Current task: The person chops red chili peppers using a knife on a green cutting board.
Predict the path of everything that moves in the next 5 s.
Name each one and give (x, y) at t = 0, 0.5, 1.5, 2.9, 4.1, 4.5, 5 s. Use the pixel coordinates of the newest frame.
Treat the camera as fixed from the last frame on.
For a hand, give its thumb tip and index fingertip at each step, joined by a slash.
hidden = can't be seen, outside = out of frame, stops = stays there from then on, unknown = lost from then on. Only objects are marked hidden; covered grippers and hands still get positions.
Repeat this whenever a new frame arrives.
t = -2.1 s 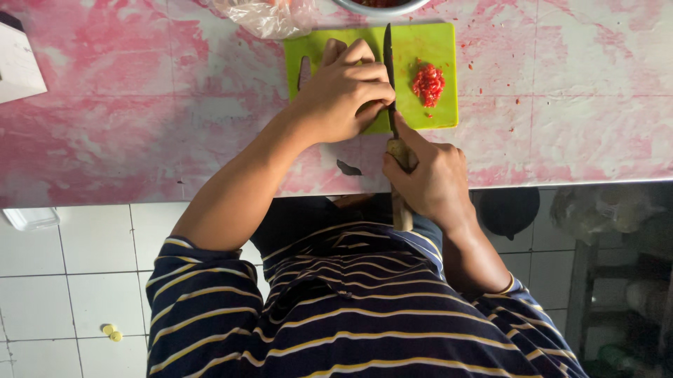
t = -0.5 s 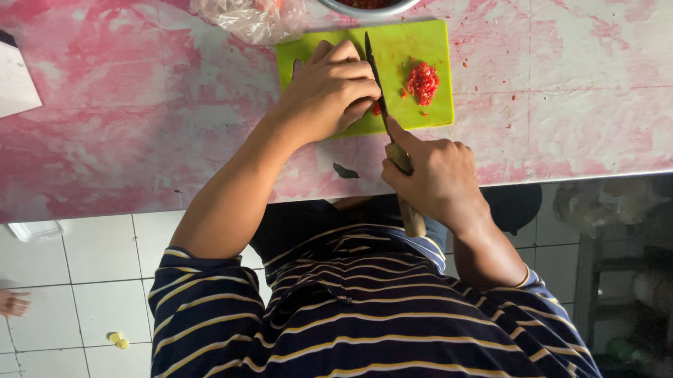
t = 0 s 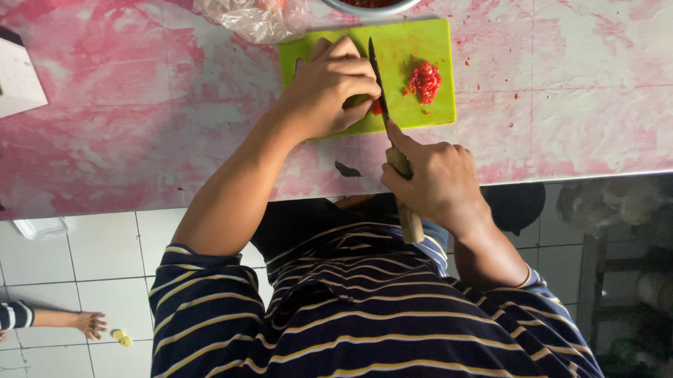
wooden-handled knife: (391, 139) (387, 127) (369, 131) (402, 123) (388, 123) (389, 131) (387, 124)
small red chili piece: hidden hidden (365, 55) (380, 95) hidden (376, 97) (376, 98)
left hand: (368, 106)/(374, 100) (369, 106)/(371, 102) (361, 60)/(353, 55) (372, 98)/(373, 92) (371, 101)/(374, 94) (373, 102)/(372, 94) (366, 105)/(372, 97)
right hand: (385, 170)/(387, 122) (383, 158)/(386, 112) (367, 159)/(371, 115) (394, 157)/(405, 111) (380, 152)/(385, 107) (381, 162)/(388, 113) (377, 153)/(386, 107)

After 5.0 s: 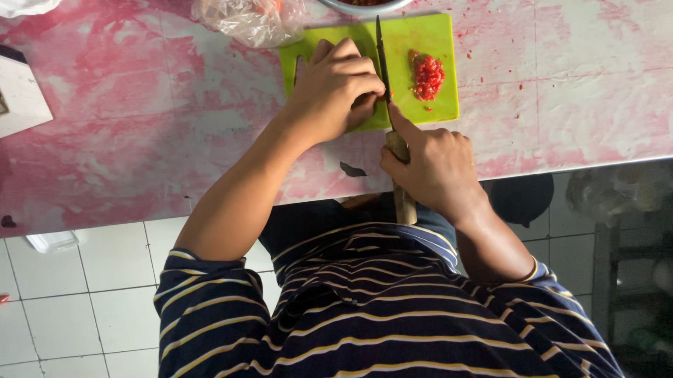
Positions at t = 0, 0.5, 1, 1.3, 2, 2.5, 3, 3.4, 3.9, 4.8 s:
wooden-handled knife: (392, 121) (396, 131) (388, 119) (394, 137) (387, 120) (387, 120) (390, 120) (390, 128) (389, 130) (392, 139)
left hand: (370, 102)/(376, 94) (369, 102)/(374, 95) (370, 106)/(377, 93) (369, 101)/(371, 93) (369, 105)/(370, 97) (368, 106)/(371, 97) (369, 108)/(378, 98) (371, 106)/(375, 100) (371, 102)/(364, 98) (364, 104)/(363, 98)
right hand: (383, 151)/(391, 104) (389, 164)/(393, 113) (376, 149)/(383, 98) (387, 168)/(392, 121) (375, 148)/(382, 102) (374, 149)/(384, 102) (378, 147)/(387, 100) (380, 159)/(386, 114) (379, 161)/(386, 116) (383, 170)/(391, 122)

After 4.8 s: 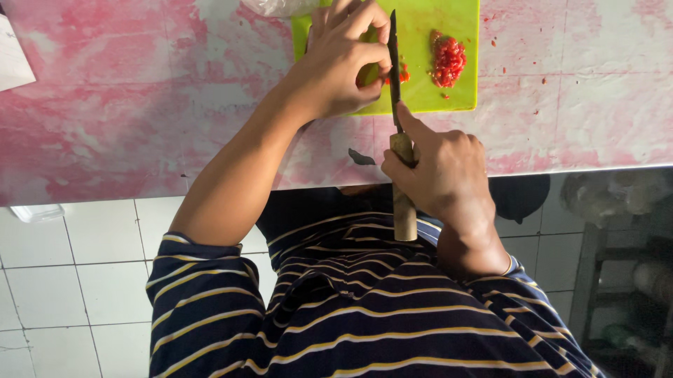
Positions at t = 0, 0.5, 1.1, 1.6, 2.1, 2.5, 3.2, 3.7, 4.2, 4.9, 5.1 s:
wooden-handled knife: (400, 125) (396, 128) (395, 121) (437, 110) (439, 108) (441, 112) (433, 114) (443, 123) (445, 118) (434, 120) (426, 121)
red chili strip: hidden hidden hidden hidden hidden (348, 49) (347, 48) (381, 50) (389, 75) (394, 82) (394, 87)
left hand: (372, 86)/(372, 78) (379, 86)/(369, 80) (373, 75)/(368, 72) (374, 71)/(374, 68) (363, 45)/(359, 45) (341, 47)/(355, 29) (337, 44)/(341, 36) (370, 54)/(370, 47) (381, 80)/(387, 68) (378, 88)/(392, 80) (385, 93)/(392, 84)
right hand: (387, 157)/(399, 106) (384, 159)/(396, 109) (386, 155)/(398, 106) (428, 141)/(452, 91) (434, 145)/(454, 119) (443, 143)/(455, 123) (444, 145)/(448, 119) (447, 153)/(450, 125) (446, 149)/(452, 118) (429, 140)/(446, 139) (421, 147)/(441, 145)

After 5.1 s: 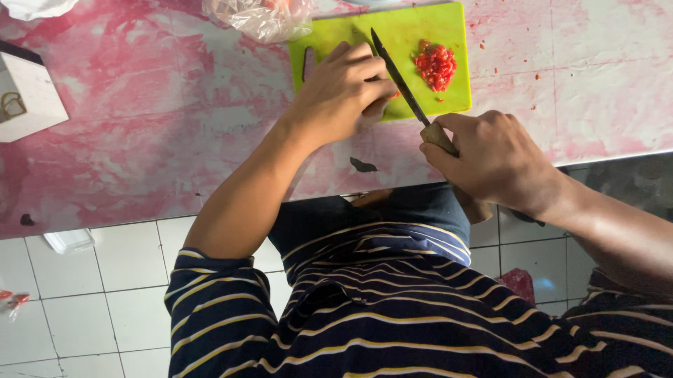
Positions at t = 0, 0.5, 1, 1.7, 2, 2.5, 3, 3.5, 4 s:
wooden-handled knife: (427, 124) (425, 132) (420, 132) (408, 122) (416, 131) (415, 129) (413, 126) (424, 117) (404, 126)
left hand: (385, 102)/(391, 92) (383, 103)/(386, 96) (385, 103)/(386, 98) (379, 106)/(384, 103) (379, 104)/(380, 102) stops
right hand: (424, 149)/(444, 146) (423, 161)/(443, 152) (418, 157)/(441, 150) (405, 146)/(427, 140) (414, 155)/(435, 155) (413, 155)/(437, 154) (409, 151)/(435, 152) (418, 141)/(438, 138) (400, 150)/(417, 149)

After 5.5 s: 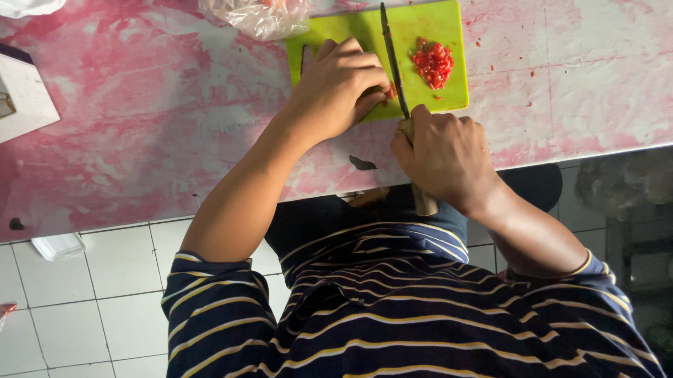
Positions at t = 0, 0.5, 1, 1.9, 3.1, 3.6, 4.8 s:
wooden-handled knife: (405, 111) (400, 123) (402, 123) (397, 125) (442, 124) (416, 122) (414, 130)
right hand: (400, 130)/(423, 134) (394, 155)/(402, 106) (398, 147)/(403, 102) (389, 152)/(397, 105) (435, 150)/(445, 104) (410, 148)/(415, 102) (409, 158)/(414, 113)

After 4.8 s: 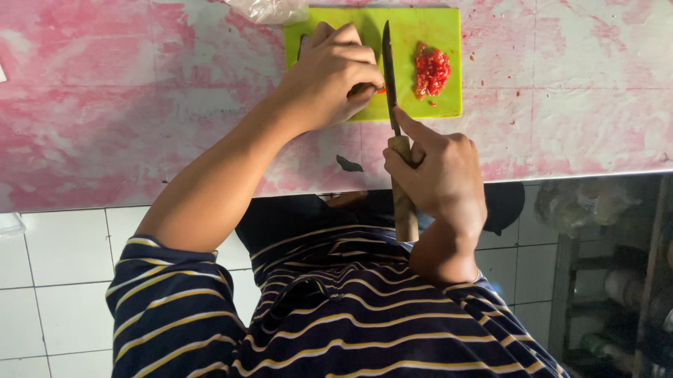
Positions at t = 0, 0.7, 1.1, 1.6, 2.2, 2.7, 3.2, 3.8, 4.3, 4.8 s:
wooden-handled knife: (396, 130) (390, 118) (390, 126) (388, 115) (393, 125) (391, 132) (385, 134) (381, 116) (382, 117) (378, 112)
right hand: (390, 158)/(398, 114) (379, 145)/(391, 100) (377, 154)/(389, 108) (375, 141)/(389, 96) (386, 148)/(397, 105) (383, 159)/(394, 115) (372, 162)/(385, 117) (369, 141)/(382, 95) (372, 145)/(385, 99) (367, 139)/(381, 92)

